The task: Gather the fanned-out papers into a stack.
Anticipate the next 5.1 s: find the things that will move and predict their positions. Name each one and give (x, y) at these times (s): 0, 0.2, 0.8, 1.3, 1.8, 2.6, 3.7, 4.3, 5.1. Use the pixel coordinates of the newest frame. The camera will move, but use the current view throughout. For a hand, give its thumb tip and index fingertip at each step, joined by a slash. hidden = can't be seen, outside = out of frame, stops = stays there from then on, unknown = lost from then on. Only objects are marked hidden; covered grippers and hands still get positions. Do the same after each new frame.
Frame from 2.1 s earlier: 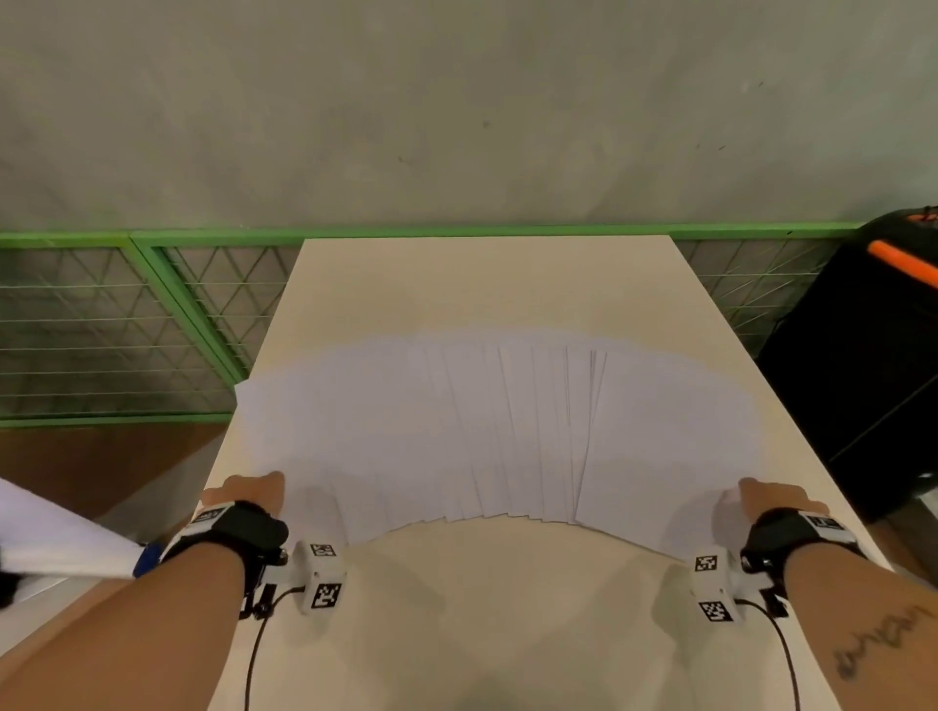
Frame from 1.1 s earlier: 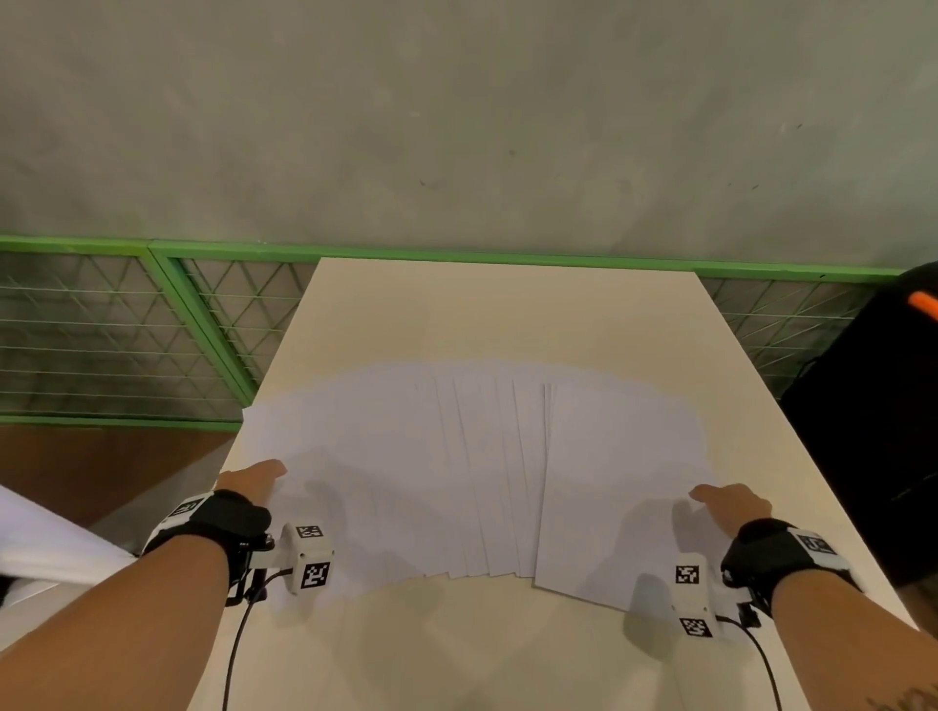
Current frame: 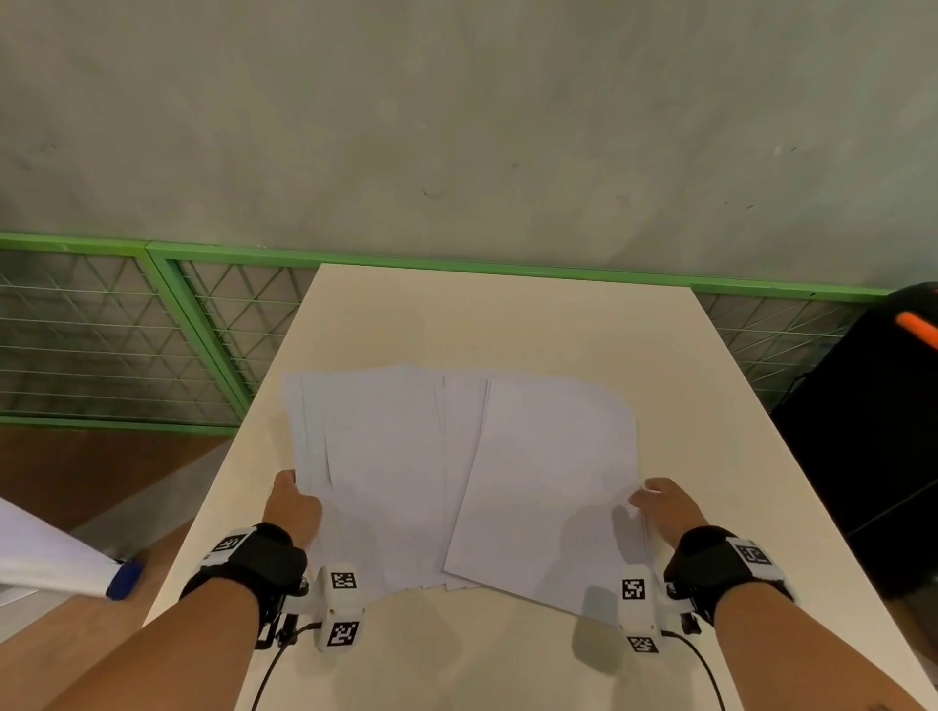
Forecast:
stack of white paper sheets: (466, 484) (461, 480) (443, 476) (435, 485) (428, 530) (434, 575) (408, 585) (443, 528) (466, 406)
left hand: (305, 505)/(301, 483) (313, 505)/(312, 486) (315, 514)/(316, 493) (302, 531)/(302, 506) (296, 567)/(300, 537) (302, 616)/(322, 579) (335, 612)/(299, 575) (347, 565)/(347, 509) (366, 481)/(363, 476)
right hand: (631, 501)/(646, 488) (619, 496)/(635, 486) (584, 501)/(587, 493) (539, 529)/(596, 483) (539, 577)/(589, 509) (539, 622)/(582, 533) (511, 587)/(525, 541) (546, 532)/(544, 521) (591, 492)/(589, 482)

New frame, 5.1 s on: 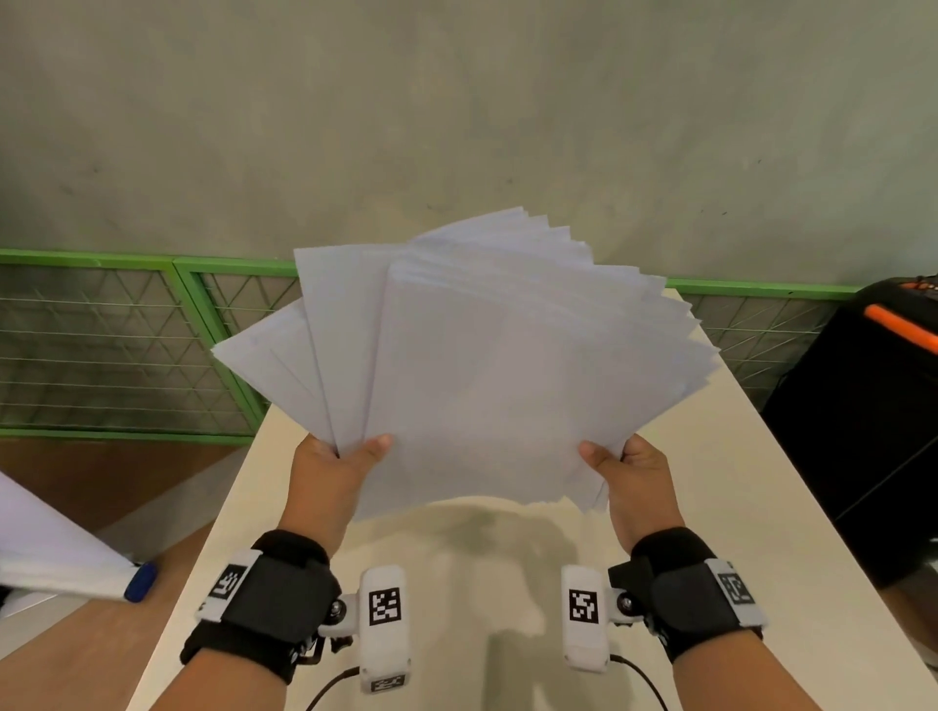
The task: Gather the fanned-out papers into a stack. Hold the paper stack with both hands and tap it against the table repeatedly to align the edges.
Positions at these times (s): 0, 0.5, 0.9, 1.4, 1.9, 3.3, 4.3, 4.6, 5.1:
stack of white paper sheets: (472, 374) (478, 444) (477, 448) (476, 460) (482, 445) (492, 454) (494, 445) (488, 436) (497, 430)
left hand: (389, 436)/(384, 435) (404, 457)/(390, 429) (402, 459)/(390, 425) (398, 471)/(381, 421) (397, 448)/(396, 428) (427, 419)/(415, 393) (410, 393)/(401, 373) (435, 434)/(407, 389) (423, 408)/(414, 379)
right hand: (581, 447)/(579, 436) (549, 471)/(557, 431) (561, 475)/(559, 432) (563, 492)/(551, 438) (557, 472)/(558, 438) (564, 424)/(574, 407) (594, 417)/(640, 361) (569, 432)/(585, 377) (576, 416)/(572, 396)

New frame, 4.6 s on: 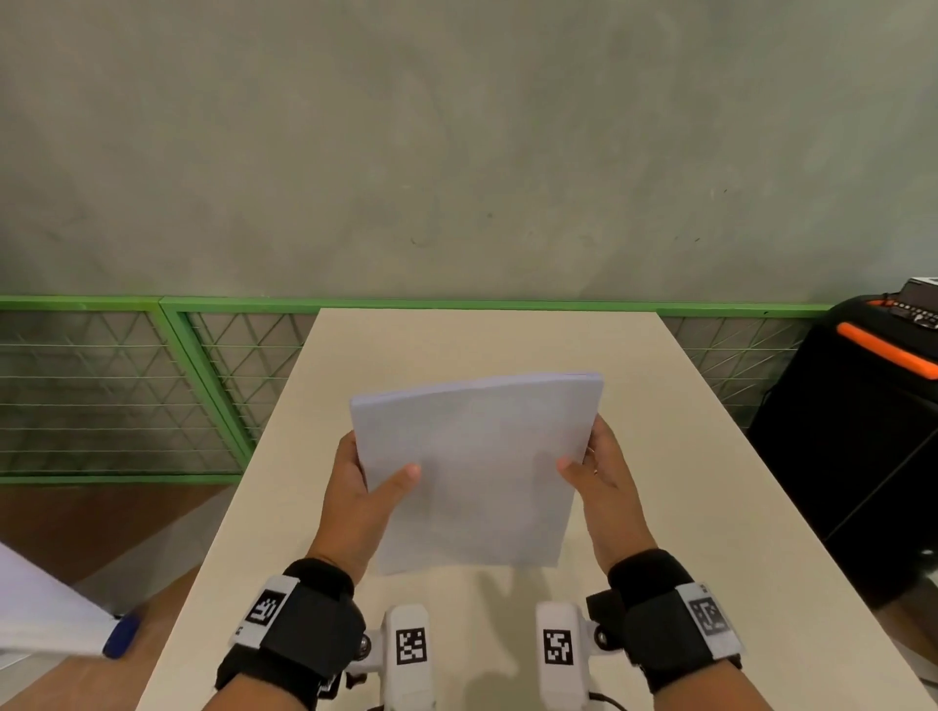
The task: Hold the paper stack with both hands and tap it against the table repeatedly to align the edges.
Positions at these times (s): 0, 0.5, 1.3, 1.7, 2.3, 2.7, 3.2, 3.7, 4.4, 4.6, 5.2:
stack of white paper sheets: (475, 472) (483, 464) (488, 478) (498, 475) (503, 407) (502, 443) (487, 491) (478, 500) (478, 493) (478, 495) (479, 486)
left hand: (421, 473)/(393, 427) (409, 446)/(400, 416) (417, 429)/(402, 415) (456, 439)/(450, 430) (379, 405)/(267, 360) (396, 437)/(390, 410) (401, 478)/(388, 457) (384, 450)/(376, 447) (363, 433)/(368, 456) (354, 440)/(363, 454) (381, 452)/(379, 441)
right hand: (554, 464)/(568, 408) (561, 447)/(556, 427) (573, 422)/(592, 381) (494, 449)/(493, 378) (613, 389)/(622, 374) (605, 445)/(605, 426) (571, 484)/(581, 465) (568, 478)/(563, 457) (597, 439)/(586, 451) (599, 438)/(591, 451) (567, 468)/(577, 453)

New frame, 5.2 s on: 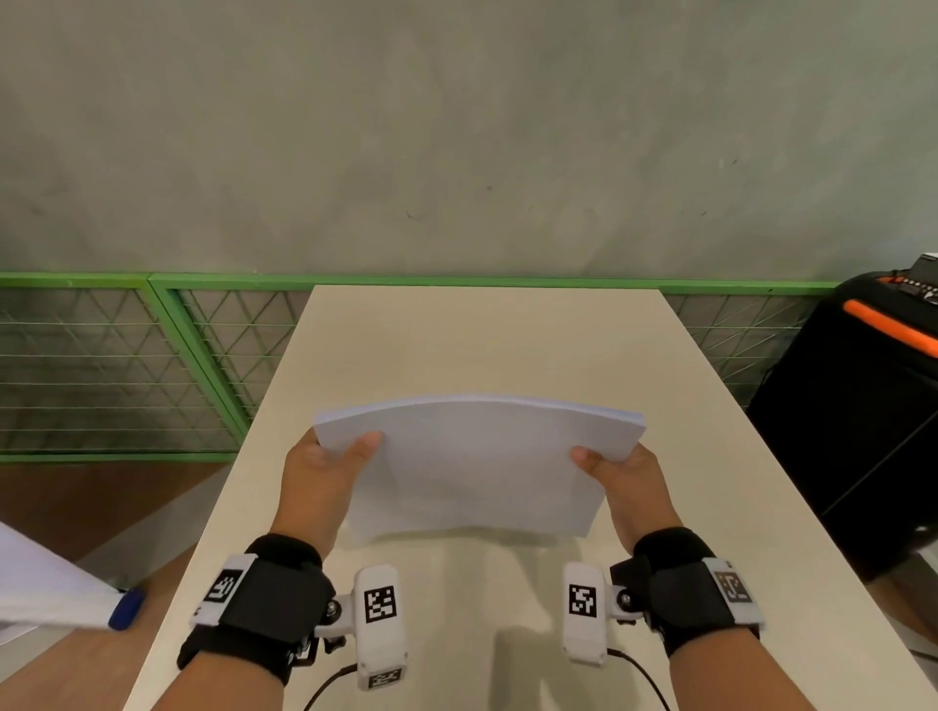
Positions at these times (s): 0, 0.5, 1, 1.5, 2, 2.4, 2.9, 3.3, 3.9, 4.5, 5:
stack of white paper sheets: (476, 468) (470, 470) (465, 476) (495, 422) (484, 414) (479, 446) (479, 443) (466, 446) (470, 449) (483, 387) (464, 463)
left hand: (375, 433)/(373, 423) (384, 456)/(374, 434) (393, 466)/(387, 445) (423, 388)/(418, 371) (414, 401)/(404, 378) (417, 428)/(406, 399) (406, 432)/(400, 400) (404, 439)/(406, 408) (415, 434)/(408, 404) (377, 404)/(368, 372) (372, 452)/(362, 428)
right hand: (567, 450)/(577, 435) (591, 444)/(578, 388) (579, 445)/(565, 416) (527, 392)/(519, 389) (565, 420)/(559, 395) (550, 434)/(553, 411) (553, 408)/(566, 378) (520, 366)/(522, 311) (483, 374)/(471, 367) (597, 378)/(593, 352) (564, 460)/(562, 434)

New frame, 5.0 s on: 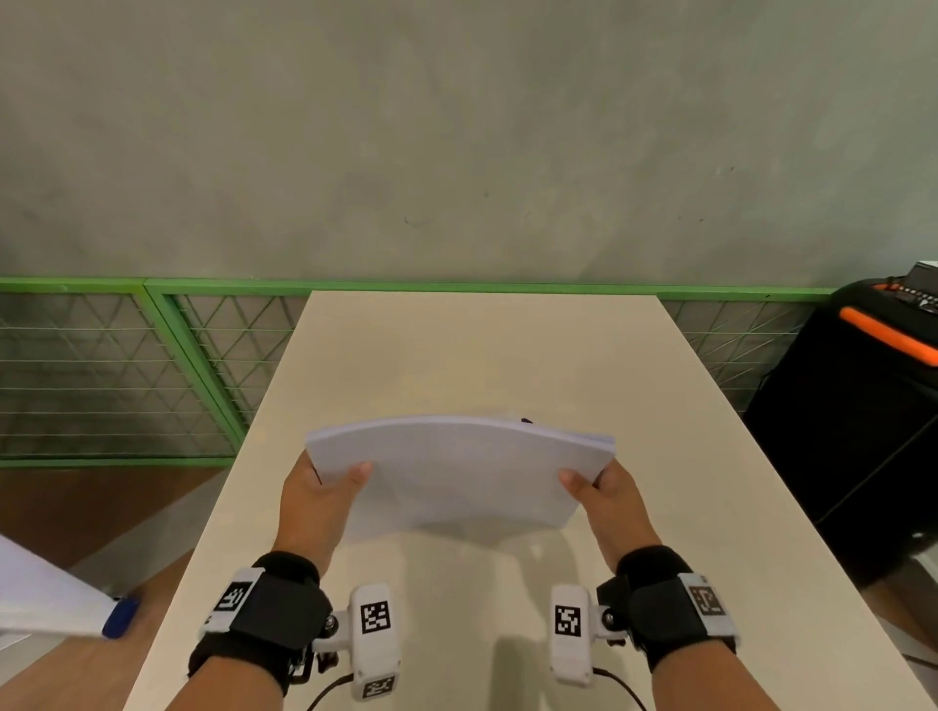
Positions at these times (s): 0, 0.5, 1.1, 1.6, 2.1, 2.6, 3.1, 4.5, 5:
stack of white paper sheets: (462, 475) (473, 470) (469, 468) (471, 468) (468, 473) (466, 473) (468, 474) (494, 372) (488, 313)
left hand: (369, 464)/(359, 439) (380, 444)/(367, 427) (340, 409)/(354, 432) (356, 416)/(362, 422) (375, 435)/(342, 410) (359, 437)/(367, 401) (370, 472)/(363, 452) (375, 391)/(363, 355) (365, 380)/(351, 338)
right hand: (562, 472)/(560, 446) (573, 452)/(580, 431) (588, 433)/(577, 428) (571, 444)/(570, 433) (586, 447)/(614, 400) (585, 451)/(560, 415) (569, 473)/(565, 453) (617, 432)/(623, 435) (668, 383)/(575, 346)

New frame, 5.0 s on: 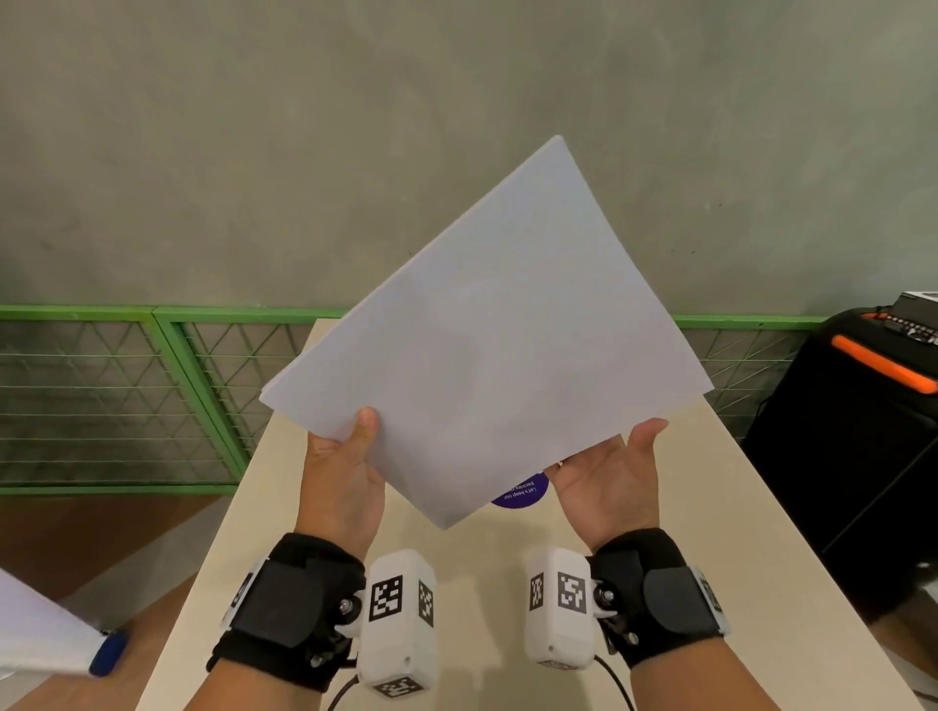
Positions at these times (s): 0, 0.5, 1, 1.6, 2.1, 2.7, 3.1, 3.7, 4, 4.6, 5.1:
stack of white paper sheets: (491, 344) (483, 356) (533, 367) (483, 482) (484, 483) (485, 482) (482, 492) (492, 487) (496, 490) (472, 418) (475, 435)
left hand: (372, 409)/(360, 368) (381, 422)/(373, 378) (354, 405)/(330, 378) (409, 449)/(406, 422) (414, 450)/(407, 422) (408, 450)/(411, 417) (405, 427)/(394, 409) (470, 431)/(475, 419) (512, 450)/(510, 429) (429, 362)/(417, 371) (359, 420)/(363, 397)
right hand: (663, 413)/(573, 376) (577, 415)/(556, 378) (593, 408)/(607, 383) (554, 476)/(546, 456) (553, 469)/(555, 448) (558, 452)/(579, 419) (560, 458)/(582, 418) (562, 469)/(557, 445) (561, 467)/(558, 444) (580, 468)/(588, 476) (587, 446)/(580, 430)

